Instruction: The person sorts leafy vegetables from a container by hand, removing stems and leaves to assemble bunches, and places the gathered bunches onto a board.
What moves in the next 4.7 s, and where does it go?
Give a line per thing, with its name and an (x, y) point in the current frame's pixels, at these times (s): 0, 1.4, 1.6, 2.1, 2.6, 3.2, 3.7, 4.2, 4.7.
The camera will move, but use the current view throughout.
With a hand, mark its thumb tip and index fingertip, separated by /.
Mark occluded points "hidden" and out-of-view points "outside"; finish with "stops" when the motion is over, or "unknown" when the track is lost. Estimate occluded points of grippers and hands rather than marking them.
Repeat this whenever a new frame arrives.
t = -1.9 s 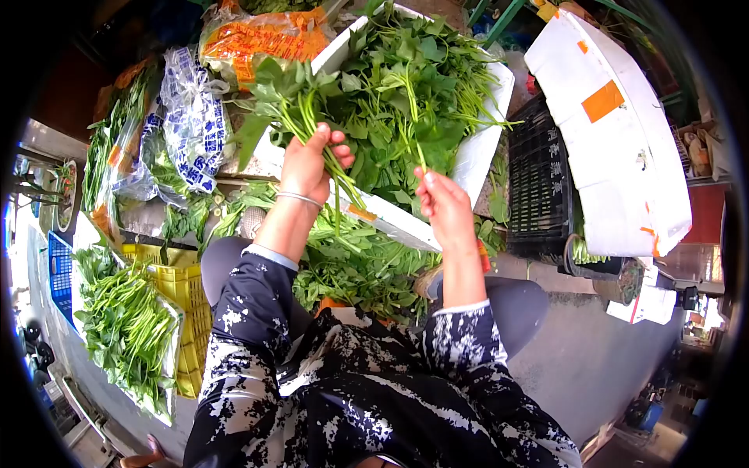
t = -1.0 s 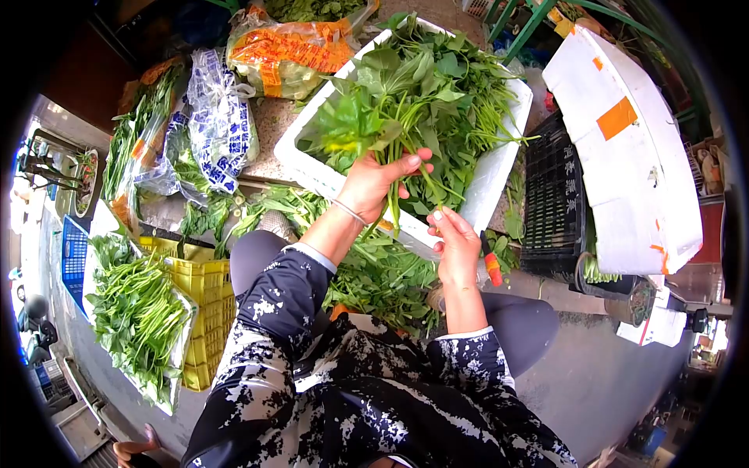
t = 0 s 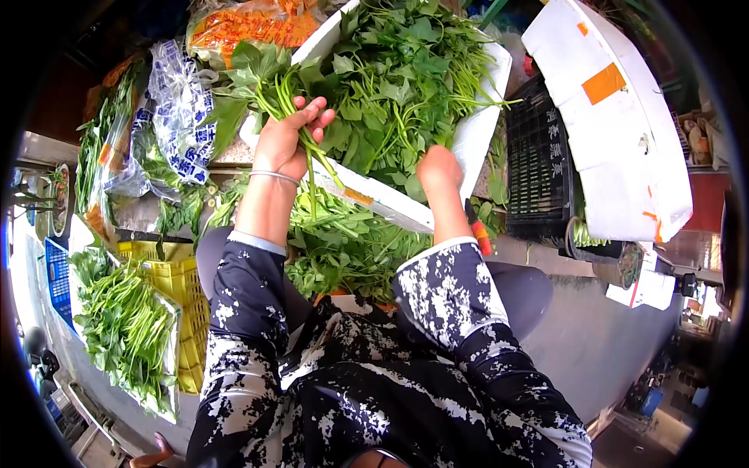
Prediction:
bunch of leafy green stems: (281, 103) (337, 111) (298, 99) (258, 96) (265, 105) (321, 100) (361, 99) (361, 111) (363, 124)
left hand: (310, 107)/(302, 101) (373, 133)/(373, 124) (339, 108)/(327, 106) (288, 92)/(285, 91) (292, 102)/(297, 103) (365, 115)/(362, 111) (390, 152)/(380, 124) (387, 165)/(387, 155) (392, 186)/(395, 172)
right hand: (427, 161)/(431, 163) (413, 165)/(412, 169) (415, 217)/(413, 218) (415, 101)/(420, 99) (428, 168)/(413, 165) (391, 184)/(396, 173) (410, 140)/(401, 127) (390, 239)/(385, 247) (426, 234)/(429, 215)

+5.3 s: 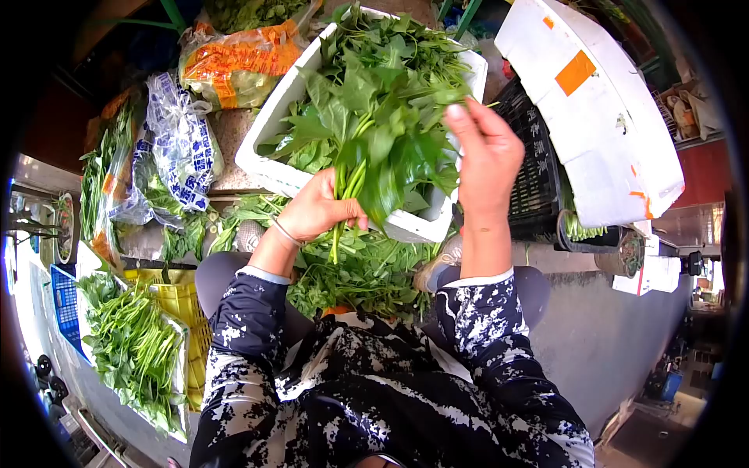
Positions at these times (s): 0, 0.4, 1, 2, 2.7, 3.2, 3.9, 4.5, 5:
bunch of leafy green stems: (365, 143) (327, 136) (320, 141) (243, 145) (317, 133) (215, 139) (235, 146) (307, 145) (218, 133)
left hand: (373, 206)/(371, 192) (353, 157)/(355, 155) (346, 155)/(349, 152) (274, 140)/(273, 139) (355, 170)/(350, 158) (260, 134)/(244, 137) (272, 145)/(261, 146) (337, 148)/(339, 150) (258, 122)/(251, 122)
right hand: (454, 109)/(451, 99) (408, 199)/(404, 203) (356, 200)/(354, 194) (373, 145)/(377, 155) (341, 149)/(345, 144) (350, 259)/(348, 266) (381, 146)/(376, 147) (370, 191)/(367, 184) (360, 274)/(361, 275)

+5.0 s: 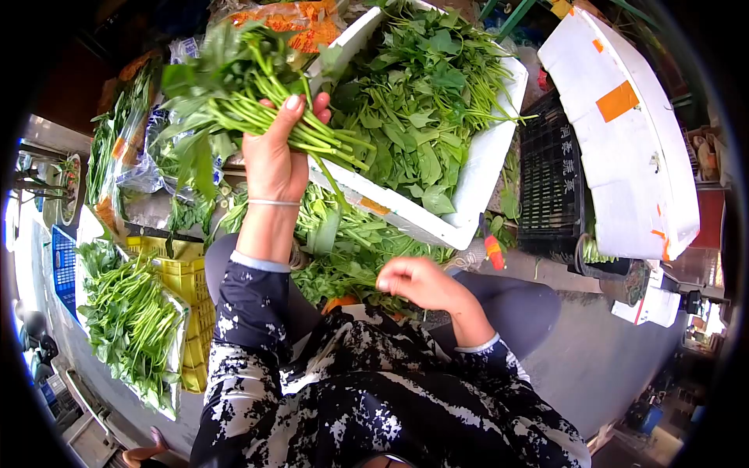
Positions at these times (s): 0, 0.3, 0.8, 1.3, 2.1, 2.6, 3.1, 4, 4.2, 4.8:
bunch of leafy green stems: (248, 108) (231, 95) (256, 105) (314, 109) (377, 133) (389, 140) (343, 114) (384, 138) (388, 140) (340, 104)
left hand: (296, 101)/(287, 99) (284, 93)/(281, 88) (293, 108)/(288, 101) (351, 117)/(349, 104) (417, 156)/(407, 143) (421, 168)/(419, 159) (376, 128)/(380, 124) (417, 158)/(419, 150) (416, 160)/(417, 150) (365, 112)/(367, 107)
right hand: (384, 277)/(383, 277) (414, 81)/(413, 85) (415, 110)/(421, 105) (499, 166)/(485, 154) (427, 179)/(439, 166) (426, 185)/(431, 180) (435, 207)/(439, 198) (428, 192)/(422, 181) (423, 199)/(417, 192) (499, 122)/(499, 123)

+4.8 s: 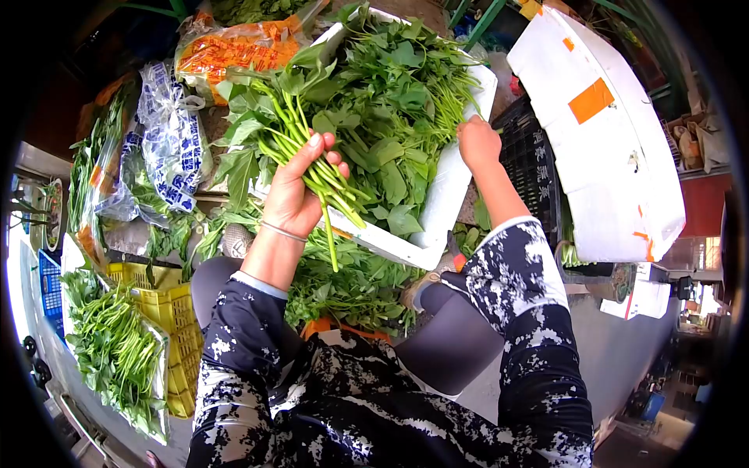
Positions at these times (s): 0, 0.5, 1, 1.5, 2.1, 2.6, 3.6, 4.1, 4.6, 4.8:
bunch of leafy green stems: (288, 135) (343, 159) (280, 137) (286, 141) (314, 140) (317, 140) (311, 149) (326, 154) (277, 121) (278, 127)
left hand: (314, 141)/(315, 134) (384, 191)/(386, 181) (307, 142)/(316, 140) (319, 151)/(331, 147) (363, 177)/(354, 156) (369, 183)/(363, 165) (352, 170)/(350, 167) (355, 172)/(364, 168) (325, 142)/(322, 134) (320, 144)/(321, 137)
right hand: (465, 133)/(466, 135) (392, 185)/(384, 182) (459, 141)/(455, 151) (434, 135)/(427, 130) (388, 201)/(389, 190) (397, 183)/(391, 181) (417, 175)/(410, 166) (368, 213)/(364, 204) (438, 122)/(436, 127) (437, 126)/(430, 126)

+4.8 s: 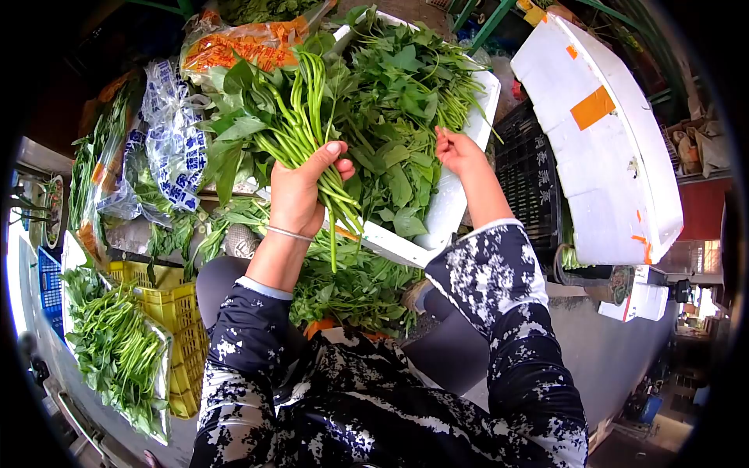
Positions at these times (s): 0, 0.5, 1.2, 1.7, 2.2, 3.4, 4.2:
bunch of leafy green stems: (293, 129) (287, 141) (309, 139) (353, 164) (361, 169) (271, 141) (333, 140)
left hand: (334, 146)/(334, 140) (323, 150)/(326, 149) (343, 153)/(345, 152) (384, 183)/(383, 178) (390, 198)/(388, 186) (301, 166)/(305, 146) (380, 177)/(369, 161)
right hand: (442, 130)/(436, 130) (438, 213)/(431, 208) (424, 209)/(429, 204) (389, 235)/(395, 225) (396, 215)/(402, 221) (497, 145)/(481, 143) (388, 208)/(390, 198)

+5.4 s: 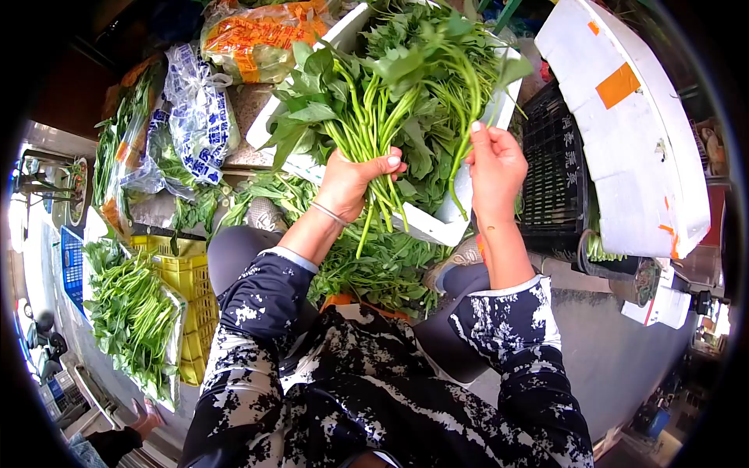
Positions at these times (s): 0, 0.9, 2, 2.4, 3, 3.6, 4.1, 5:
bunch of leafy green stems: (360, 126) (380, 145) (358, 139) (327, 198) (290, 246) (297, 245) (312, 248) (305, 252)
small knife with orange handle: (480, 243) hidden hidden hidden (488, 255) (370, 303) (377, 263) hidden
left hand: (397, 160)/(393, 145) (412, 186)/(413, 166) (405, 181)/(401, 158) (377, 242)/(375, 204) (313, 225)/(316, 228) (318, 214)/(321, 214) (338, 231)/(341, 234) (336, 239)/(337, 241)
right hand: (471, 128)/(468, 131) (410, 146)/(412, 153) (383, 213)/(384, 207) (379, 279)/(386, 278) (456, 226)/(476, 220) (362, 302)/(365, 287) (374, 260)/(372, 263) (392, 276)/(398, 266)

